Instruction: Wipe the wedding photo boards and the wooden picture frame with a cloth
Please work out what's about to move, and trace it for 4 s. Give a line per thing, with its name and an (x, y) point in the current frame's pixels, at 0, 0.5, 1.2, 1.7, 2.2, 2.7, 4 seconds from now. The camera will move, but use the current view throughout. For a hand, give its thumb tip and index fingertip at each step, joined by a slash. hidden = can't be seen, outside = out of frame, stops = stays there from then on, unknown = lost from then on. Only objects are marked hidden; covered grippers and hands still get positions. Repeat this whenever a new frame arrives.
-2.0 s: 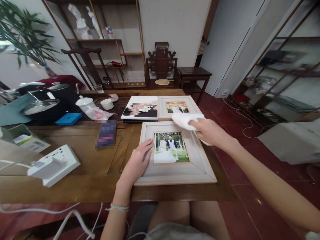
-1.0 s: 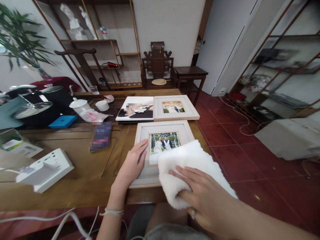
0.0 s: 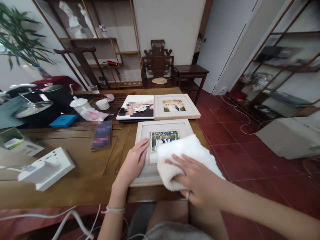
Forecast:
white cloth: (184, 160) (185, 126) (186, 131) (188, 139) (184, 129) (188, 165) (178, 137)
right hand: (182, 190)/(170, 179) (179, 142)/(170, 136) (179, 146)/(172, 140) (181, 160)/(172, 153) (180, 145)/(172, 139) (192, 194)/(174, 187) (177, 157)/(163, 151)

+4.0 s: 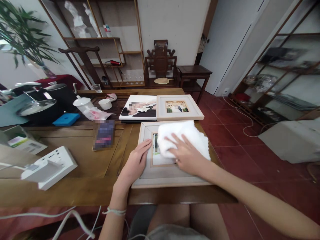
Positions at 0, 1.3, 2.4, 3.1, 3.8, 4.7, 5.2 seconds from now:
white cloth: (181, 139) (169, 135) (201, 135) (182, 124) (191, 137) (185, 130) (187, 147)
left hand: (148, 151)/(155, 143) (148, 150)/(148, 135) (152, 152)/(155, 142) stops
right hand: (180, 159)/(165, 153) (162, 155)/(152, 148) (209, 147)/(199, 147) (185, 137)/(177, 140) (192, 158)/(180, 152) (182, 147)/(172, 143) (183, 170)/(172, 163)

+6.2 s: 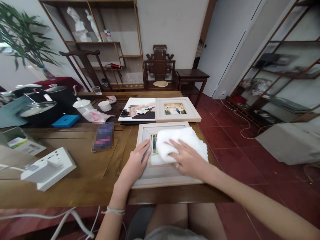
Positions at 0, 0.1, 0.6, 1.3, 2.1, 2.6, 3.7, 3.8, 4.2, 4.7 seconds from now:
white cloth: (180, 143) (178, 131) (182, 160) (177, 127) (179, 139) (178, 153) (177, 170) (175, 167) (172, 125) (167, 153)
left hand: (150, 152)/(152, 143) (150, 152)/(152, 143) (150, 152)/(152, 143) (150, 151)/(153, 143) (143, 148)/(153, 140) (147, 147)/(153, 139) (148, 147)/(154, 138) (148, 148)/(153, 138) (150, 144)/(152, 136) (147, 141)/(149, 134)
right hand: (175, 162)/(166, 156) (174, 148)/(166, 142) (180, 185)/(170, 184) (172, 142)/(163, 138) (176, 156)/(165, 150) (177, 173)/(166, 172) (184, 194)/(168, 196) (184, 191)/(165, 190) (168, 139)/(157, 130) (161, 181)/(154, 177)

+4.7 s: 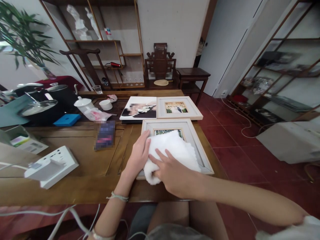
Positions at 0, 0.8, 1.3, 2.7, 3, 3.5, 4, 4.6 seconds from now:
white cloth: (169, 152) (197, 146) (163, 123) (207, 109) (187, 124) (193, 159) (186, 125) (189, 154)
left hand: (149, 140)/(151, 132) (156, 145)/(158, 137) (156, 145)/(158, 139) (156, 145)/(158, 138) (156, 146)/(157, 138) (152, 145)/(157, 138) stops
right hand: (163, 179)/(156, 175) (213, 163)/(198, 166) (166, 133)/(157, 132) (212, 129)/(203, 132) (188, 138)/(179, 134) (197, 181)/(182, 176) (185, 137)/(174, 131) (188, 180)/(176, 171)

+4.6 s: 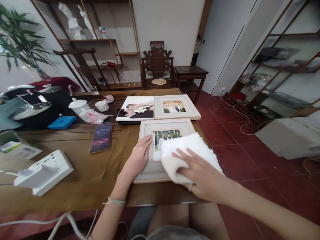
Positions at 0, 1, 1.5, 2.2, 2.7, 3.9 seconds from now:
white cloth: (187, 155) (183, 157) (179, 124) (184, 135) (181, 155) (168, 154)
left hand: (150, 146)/(155, 139) (150, 146)/(155, 139) (150, 146)/(155, 140) (150, 146)/(155, 139) (149, 146)/(154, 139) (146, 142)/(147, 133)
right hand: (187, 181)/(174, 172) (174, 183)/(166, 175) (172, 138)/(165, 135) (175, 146)/(166, 142) (175, 171)/(168, 174) (165, 184)/(160, 183)

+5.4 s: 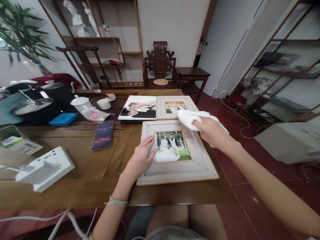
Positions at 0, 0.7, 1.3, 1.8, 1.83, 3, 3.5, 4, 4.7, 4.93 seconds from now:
white cloth: (196, 120) (190, 130) (191, 138) (191, 140) (194, 144) (188, 169) (180, 126) (185, 167) (174, 131) (182, 163)
right hand: (205, 129)/(191, 128) (187, 148)/(179, 145) (180, 155)/(177, 150) (180, 158)/(179, 158) (182, 164)/(181, 164) (180, 198)/(174, 194) (171, 140)/(165, 135) (177, 196)/(168, 190) (166, 149)/(161, 146) (178, 189)/(170, 191)

